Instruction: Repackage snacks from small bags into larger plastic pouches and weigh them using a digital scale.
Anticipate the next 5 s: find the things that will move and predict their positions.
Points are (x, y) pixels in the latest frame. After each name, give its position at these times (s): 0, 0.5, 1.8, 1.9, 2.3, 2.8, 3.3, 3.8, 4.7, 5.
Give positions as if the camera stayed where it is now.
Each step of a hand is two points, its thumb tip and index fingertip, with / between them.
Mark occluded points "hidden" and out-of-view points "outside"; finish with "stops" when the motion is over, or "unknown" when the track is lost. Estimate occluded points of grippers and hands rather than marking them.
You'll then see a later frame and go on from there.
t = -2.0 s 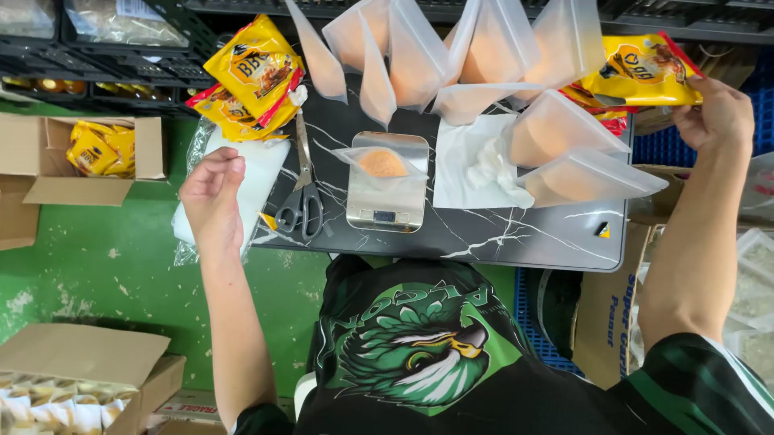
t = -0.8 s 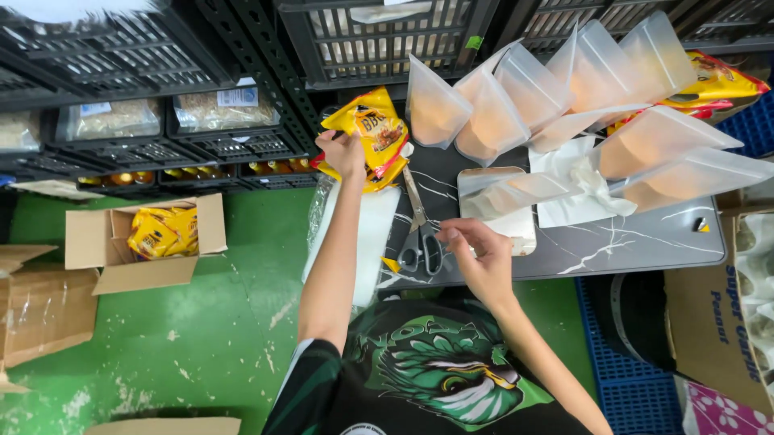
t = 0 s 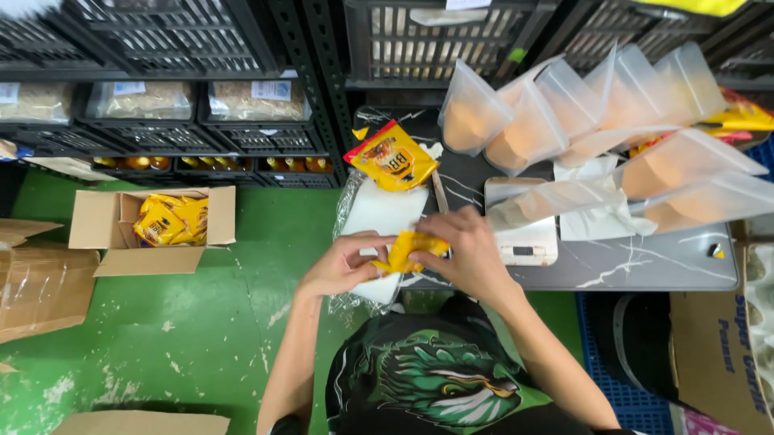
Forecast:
yellow BBQ snack bag: (409, 251) (412, 246) (407, 244) (414, 241) (409, 239) (393, 237) (357, 228) (366, 229) (365, 239) (379, 241)
gray-handled scissors: (440, 196) (440, 196) (440, 196) (440, 196) (440, 196) (440, 196) (450, 218) (452, 220) (457, 273) (460, 273)
left hand: (384, 267)/(396, 235) (416, 258)/(412, 217) (407, 236)/(407, 232) (412, 239)/(408, 239) (392, 232)/(394, 229) (376, 238)/(372, 217) (342, 217)/(332, 216) (346, 220)/(336, 220) (341, 213)/(331, 216) (359, 217)/(345, 217)
right hand: (410, 253)/(419, 222) (424, 240)/(418, 246) (414, 231)/(416, 236) (417, 222)/(420, 225) (408, 216)/(412, 220) (402, 211)/(404, 217) (440, 269)/(444, 257) (449, 251)/(457, 237) (452, 317)/(454, 259) (454, 316)/(457, 261)

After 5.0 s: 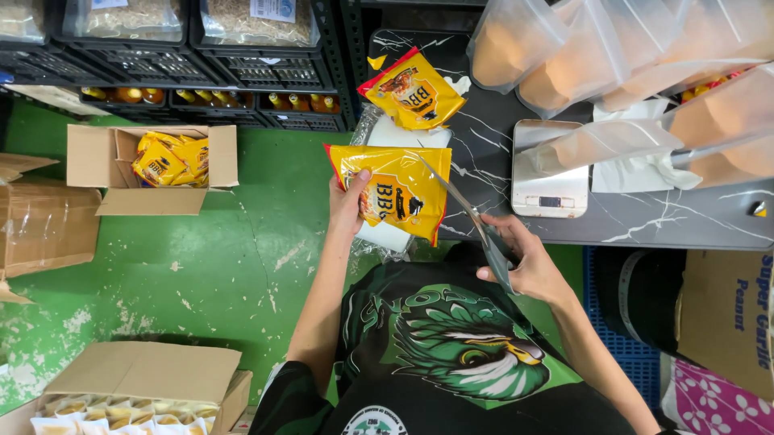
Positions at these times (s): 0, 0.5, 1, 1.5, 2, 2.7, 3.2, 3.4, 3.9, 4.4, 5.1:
yellow BBQ snack bag: (393, 192) (396, 191) (391, 197) (398, 191) (403, 197) (413, 180) (565, 132) (669, 156) (760, 145) outside outside
gray-handled scissors: (481, 230) (483, 228) (476, 226) (482, 217) (481, 217) (471, 193) (464, 177) (461, 171) stops
left hand: (374, 163)/(357, 164) (374, 165)/(356, 168) (368, 172)/(352, 177) (378, 168)/(359, 172) (386, 171)/(366, 175) (390, 160)/(377, 155) (516, 151)/(499, 119) (656, 174)/(637, 146) outside outside outside
right hand: (474, 275)/(480, 215) (480, 270)/(484, 219) (476, 265)/(477, 217) (482, 259)/(484, 213) (482, 256)/(483, 211) (469, 207)/(466, 179) (537, 223)/(506, 173) (658, 182)/(585, 141) (763, 165)/(715, 144) outside/(727, 158) outside/(722, 169)

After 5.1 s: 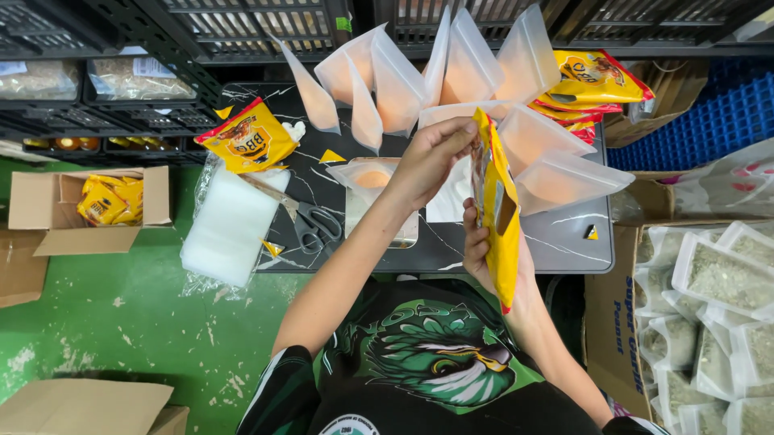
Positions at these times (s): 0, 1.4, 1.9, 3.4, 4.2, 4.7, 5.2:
yellow BBQ snack bag: (497, 208) (462, 146) (449, 141) (444, 166) (473, 147) (464, 152) (452, 131)
left hand: (477, 125)/(486, 116) (401, 194)/(345, 148) (406, 207)/(350, 148) (377, 216)/(326, 146) (345, 92)/(366, 98) (384, 97)/(396, 126) (388, 142)/(387, 144)
right hand: (509, 202)/(469, 203) (480, 141)/(478, 136) (454, 144)/(480, 107) (466, 161)/(446, 161) (495, 150)/(477, 141) (486, 156)/(472, 144) (463, 135)/(471, 110)

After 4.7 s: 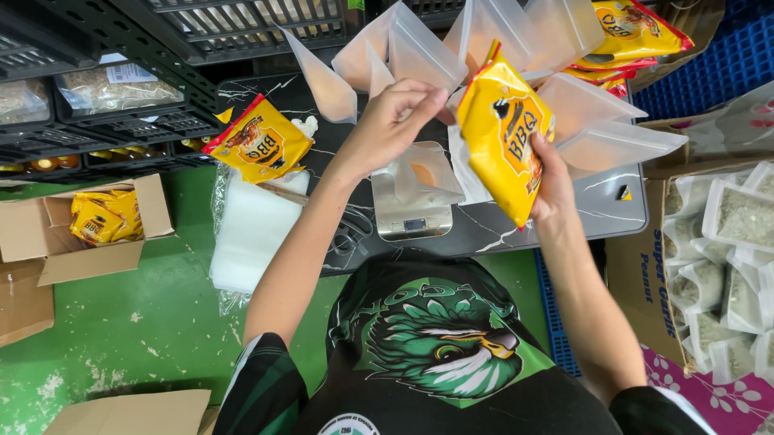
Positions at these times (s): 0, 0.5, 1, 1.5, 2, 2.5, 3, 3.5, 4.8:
yellow BBQ snack bag: (505, 135) (501, 119) (496, 115) (495, 118) (494, 117) (494, 115) (495, 114) stops
left hand: (444, 97)/(450, 124) (439, 142)/(433, 141) (435, 145)/(427, 142) (431, 147)/(424, 142) stops
right hand: (533, 139)/(511, 124) (521, 124)/(520, 93) (525, 120)/(530, 82) (521, 125)/(539, 78) stops

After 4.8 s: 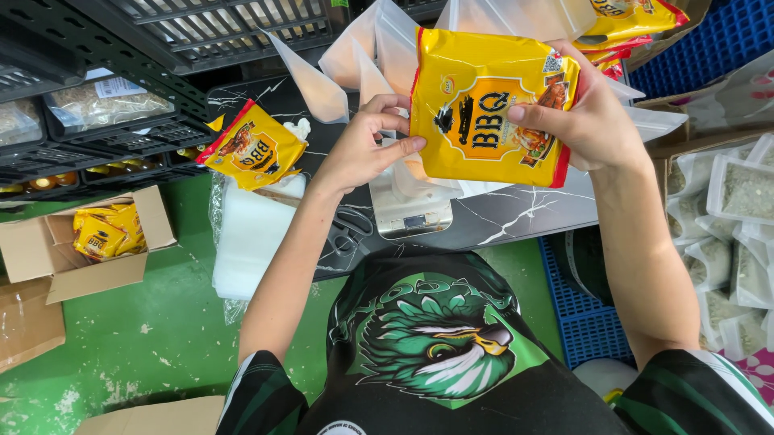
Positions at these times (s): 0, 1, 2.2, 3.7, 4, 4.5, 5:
yellow BBQ snack bag: (492, 109) (497, 110) (309, 184) (309, 207) stops
crumpled white tissue: hidden hidden (492, 152) (492, 152) (492, 151) (570, 196) (518, 196)
left hand: (422, 143)/(420, 138) (413, 76)/(442, 101) (255, 202)/(269, 176) (352, 192)/(365, 185) (404, 216)/(408, 196) (516, 220)/(533, 180) (463, 203)/(411, 133)
right hand: (512, 113)/(526, 67) (524, 103)/(502, 95) (327, 174)/(318, 184) (502, 164)/(512, 155) (495, 171)/(502, 153) (534, 222)/(564, 179) (505, 185)/(514, 193)

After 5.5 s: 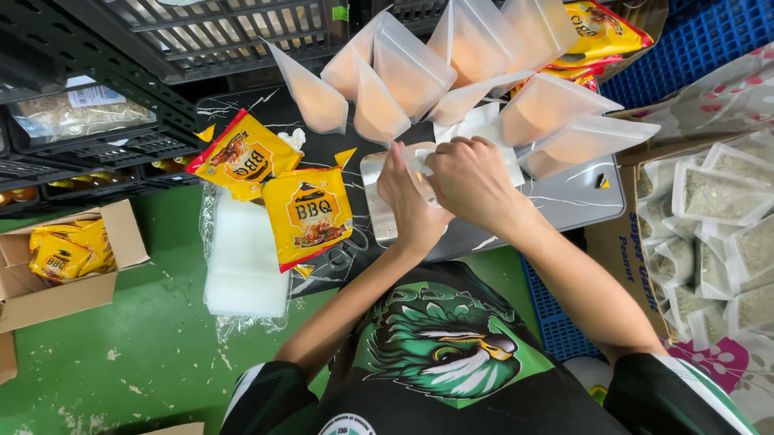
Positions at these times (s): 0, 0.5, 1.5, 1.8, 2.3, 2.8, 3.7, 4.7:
clear pouch with orange powder: (418, 175) (409, 190) (418, 191) (422, 181) (411, 188) (415, 176) (417, 174) (466, 186)
crumpled white tissue: (426, 163) (414, 177) (429, 205) (434, 196) (427, 184) (462, 179) hidden hidden
left hand: (466, 192)/(392, 146) (403, 190)/(408, 171) (422, 147)/(422, 149) (440, 145)/(442, 137) (414, 180)/(415, 177) (395, 156)/(395, 155) (409, 159)/(405, 158) (488, 197)/(484, 195)
right hand: (441, 172)/(447, 174) (421, 183)/(425, 178) (428, 229)/(432, 226) (428, 209)/(431, 214) (424, 184)/(435, 186) (453, 184)/(465, 181) (457, 162)/(457, 161) (507, 188)/(500, 188)

